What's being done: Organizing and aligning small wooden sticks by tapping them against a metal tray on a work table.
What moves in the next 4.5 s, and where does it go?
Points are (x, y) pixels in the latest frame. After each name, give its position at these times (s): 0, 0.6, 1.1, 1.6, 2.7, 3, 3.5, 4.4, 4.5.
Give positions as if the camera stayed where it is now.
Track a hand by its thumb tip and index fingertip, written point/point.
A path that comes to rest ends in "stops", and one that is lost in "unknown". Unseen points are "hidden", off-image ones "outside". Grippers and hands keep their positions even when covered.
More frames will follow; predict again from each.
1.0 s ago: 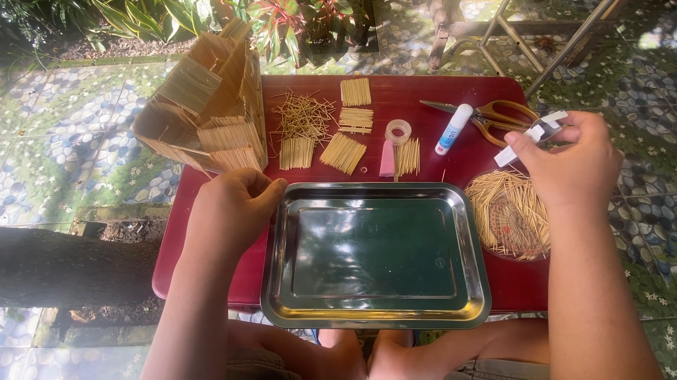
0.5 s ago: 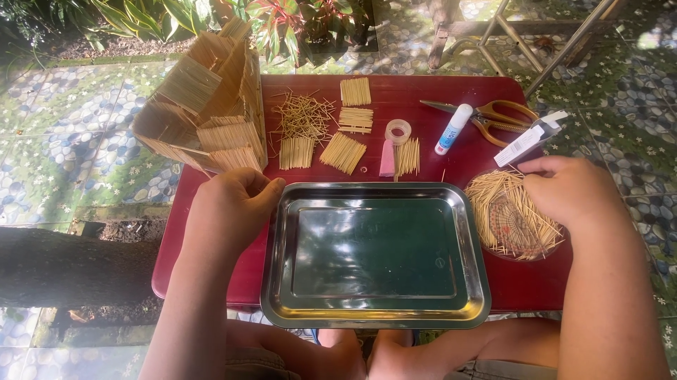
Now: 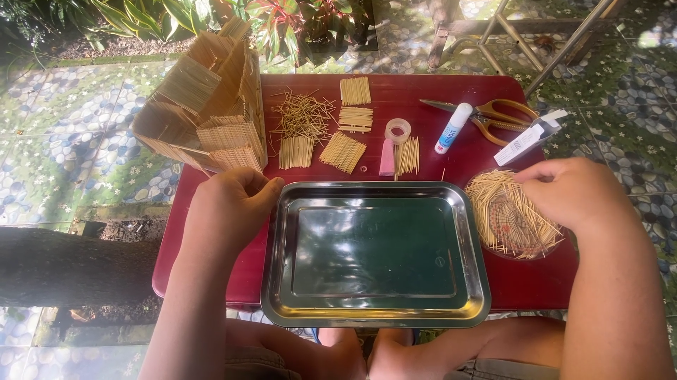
clear plastic piece: (510, 218) (513, 221) (401, 175) (246, 216) (228, 186) (227, 194) stops
left hand: (277, 184)/(264, 208) (248, 184)/(242, 208) (231, 259)/(232, 218) (247, 242)/(224, 210) (264, 273)/(244, 221) stops
right hand: (533, 183)/(510, 186) (492, 223)/(518, 195) (411, 187)/(391, 183) (254, 215)/(243, 233) (241, 185)/(258, 189) (240, 191)/(257, 195) stops

